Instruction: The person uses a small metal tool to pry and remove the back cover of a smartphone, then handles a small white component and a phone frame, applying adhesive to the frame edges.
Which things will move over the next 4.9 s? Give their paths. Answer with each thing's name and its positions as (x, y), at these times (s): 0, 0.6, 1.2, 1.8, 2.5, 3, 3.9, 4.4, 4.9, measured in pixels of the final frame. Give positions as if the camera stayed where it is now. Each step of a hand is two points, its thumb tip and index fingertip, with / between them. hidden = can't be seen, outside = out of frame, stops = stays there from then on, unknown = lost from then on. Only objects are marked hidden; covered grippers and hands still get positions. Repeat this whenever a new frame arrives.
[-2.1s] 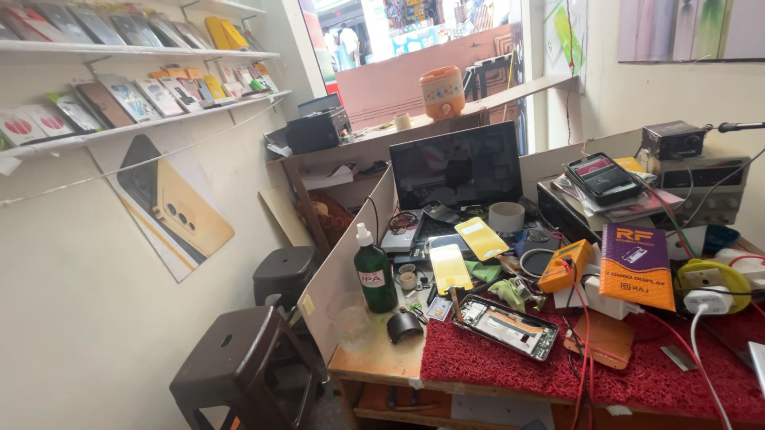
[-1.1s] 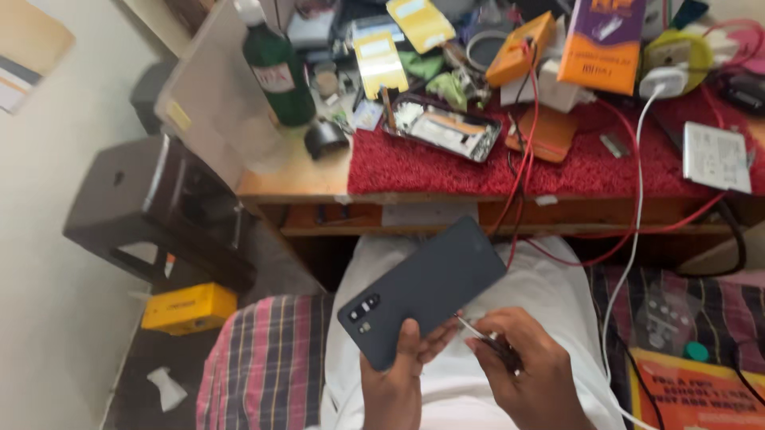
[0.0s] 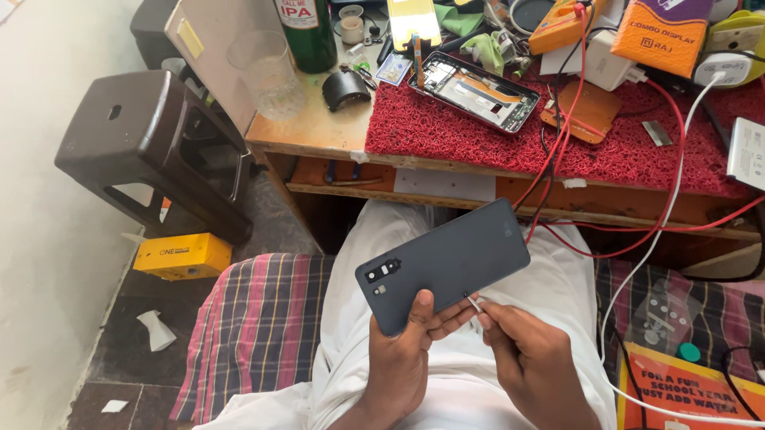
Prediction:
small metal pry tool: (484, 315) (488, 317) (500, 315) (501, 316) (513, 327) (498, 318) (492, 316) (478, 318) (494, 319)
left hand: (423, 290)/(446, 282) (430, 285)/(454, 281) (430, 280)/(451, 272) (436, 286)/(462, 279) (434, 284)/(460, 276) stops
right hand: (483, 321)/(479, 303) (491, 317)/(479, 320) (487, 310)/(486, 304) (487, 309)/(480, 297) (487, 313)/(493, 308) (483, 314)/(489, 308) (483, 312)/(486, 301) (475, 321)/(476, 315) (483, 319)/(491, 309)

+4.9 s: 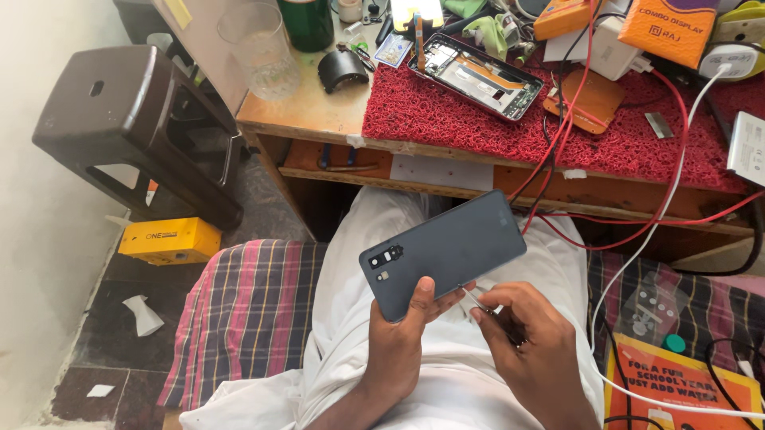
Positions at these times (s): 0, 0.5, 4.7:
dark grey phone back cover: (442, 256) (438, 253) (375, 251)
small metal pry tool: (489, 314) (489, 316) (462, 304)
left hand: (427, 276)/(451, 268) (423, 276)/(445, 265) (386, 258)/(399, 215)
right hand: (478, 314)/(486, 303) (477, 318)/(481, 305) (447, 324)/(440, 307)

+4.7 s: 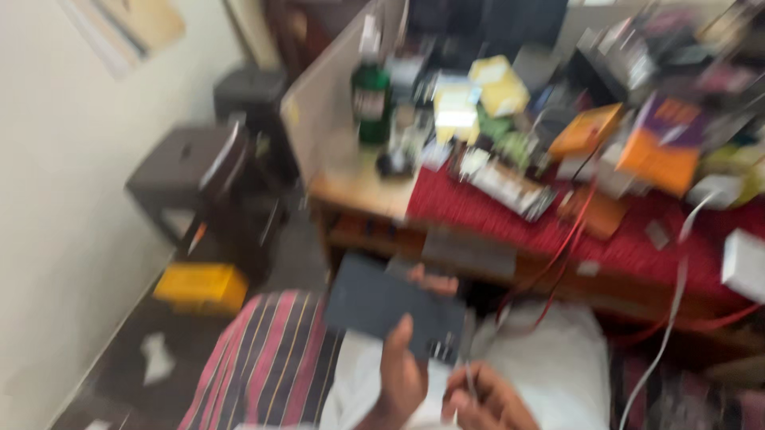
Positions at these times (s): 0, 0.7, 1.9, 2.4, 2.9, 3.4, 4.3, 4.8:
dark grey phone back cover: (397, 309) (395, 307) (396, 315) (405, 318) (406, 322) (404, 324) (395, 327) (384, 338)
small metal pry tool: (472, 383) (474, 398) (476, 416) (473, 417) (476, 425) (473, 427) (471, 427) (460, 423)
left hand: (407, 317)/(421, 281) (381, 304)/(425, 278) (388, 316)/(427, 292) (392, 324)/(442, 301) (394, 332)/(446, 306) (389, 332)/(441, 308) (383, 334)/(429, 306) (386, 354)/(424, 319)
right hand: (456, 402)/(450, 384) (470, 405)/(471, 387) (472, 423)/(473, 409) (473, 425)/(467, 406) (470, 427)/(465, 412) (466, 426)/(457, 406) outside/(461, 416) outside/(455, 413)

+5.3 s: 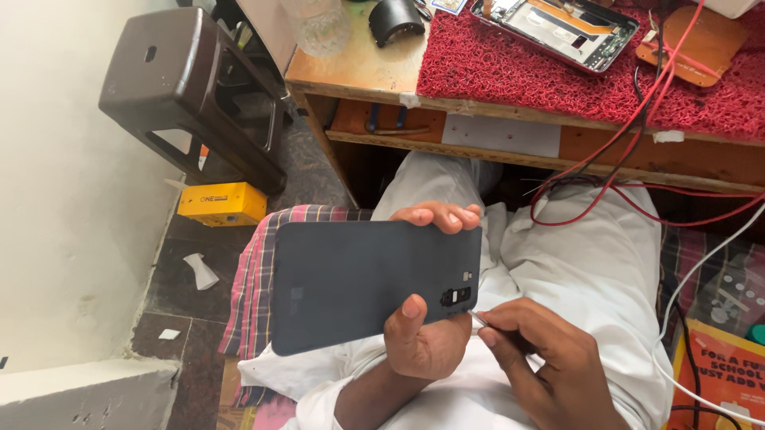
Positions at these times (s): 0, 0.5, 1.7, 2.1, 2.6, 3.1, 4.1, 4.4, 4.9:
dark grey phone back cover: (375, 278) (391, 264) (453, 232) (450, 230) (450, 235) (454, 236) (451, 236) (450, 238) (446, 243)
small metal pry tool: (500, 332) (514, 327) (575, 288) (581, 289) (576, 295) (565, 295) stops
left hand: (413, 304)/(427, 228) (414, 270)/(434, 199) (479, 242)/(499, 234) (473, 237)/(493, 226) (481, 241)/(496, 232) (485, 241)/(499, 232) (478, 241)/(495, 231) (480, 243)/(497, 233) (481, 250)/(496, 236)
right hand: (489, 337)/(485, 325) (498, 330)/(490, 313) (553, 283)/(567, 267) (560, 279)/(566, 262) (554, 280)/(558, 259) (547, 284)/(554, 269) (550, 282)/(558, 265) (546, 287)/(554, 270) (550, 287)/(560, 273)

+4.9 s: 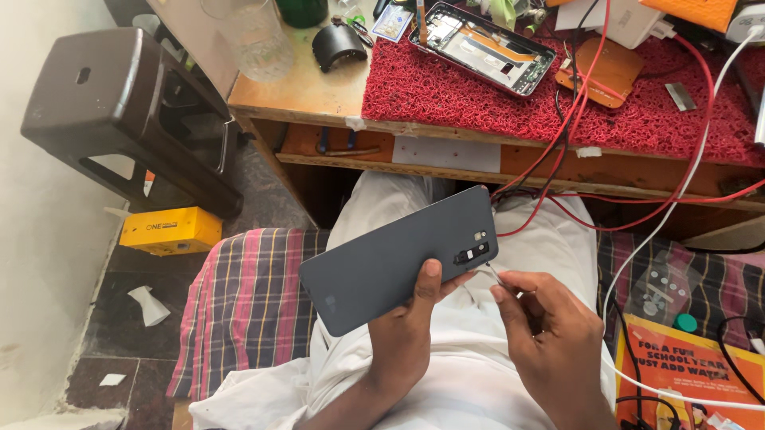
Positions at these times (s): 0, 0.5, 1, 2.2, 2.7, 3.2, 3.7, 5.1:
dark grey phone back cover: (399, 258) (408, 270) (413, 266) (404, 251) (405, 251) (405, 255) (407, 255) (432, 285)
small metal pry tool: (512, 293) (509, 292) (517, 297) (511, 298) (509, 299) (509, 302) (499, 307) (501, 303)
left hand: (432, 262)/(446, 248) (440, 273)/(453, 258) (442, 268)/(453, 259) (432, 255)/(448, 248) (429, 256)/(445, 247) (432, 259)/(450, 251) (437, 261)/(453, 253) (462, 293)/(473, 281)
right hand: (498, 291)/(506, 277) (505, 291)/(506, 274) (505, 297)/(500, 280) (497, 290)/(504, 279) (496, 292)/(494, 280) (492, 296)/(497, 281) (482, 300)/(490, 291) (497, 308)/(494, 299)

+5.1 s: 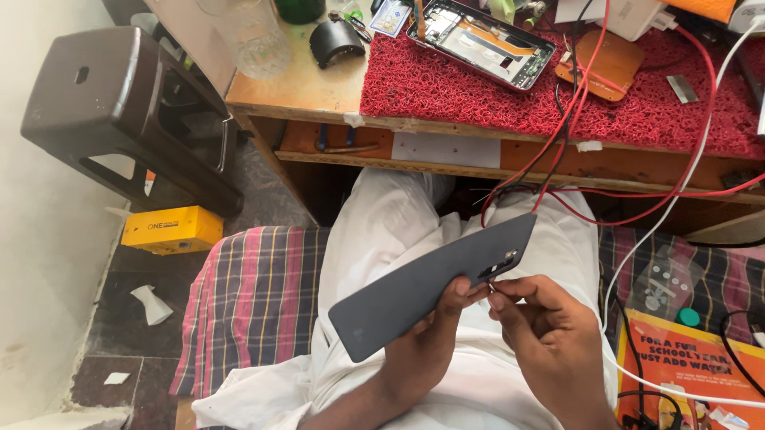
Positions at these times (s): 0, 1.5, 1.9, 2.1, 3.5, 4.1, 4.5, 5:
dark grey phone back cover: (433, 282) (415, 261) (414, 260) (418, 262) (417, 274) (418, 267) (419, 263) (418, 259)
left hand: (463, 289)/(474, 277) (449, 270)/(461, 260) (447, 266)/(459, 257) (448, 266)/(459, 259) (444, 273)/(473, 263) (441, 267)/(468, 261) (441, 264)/(468, 262) (438, 261)/(468, 264)
right hand: (498, 305)/(495, 295) (500, 297)/(491, 289) (489, 298)/(494, 288) (486, 298)/(489, 290) (514, 291)/(512, 274) (511, 294)/(508, 284) stops

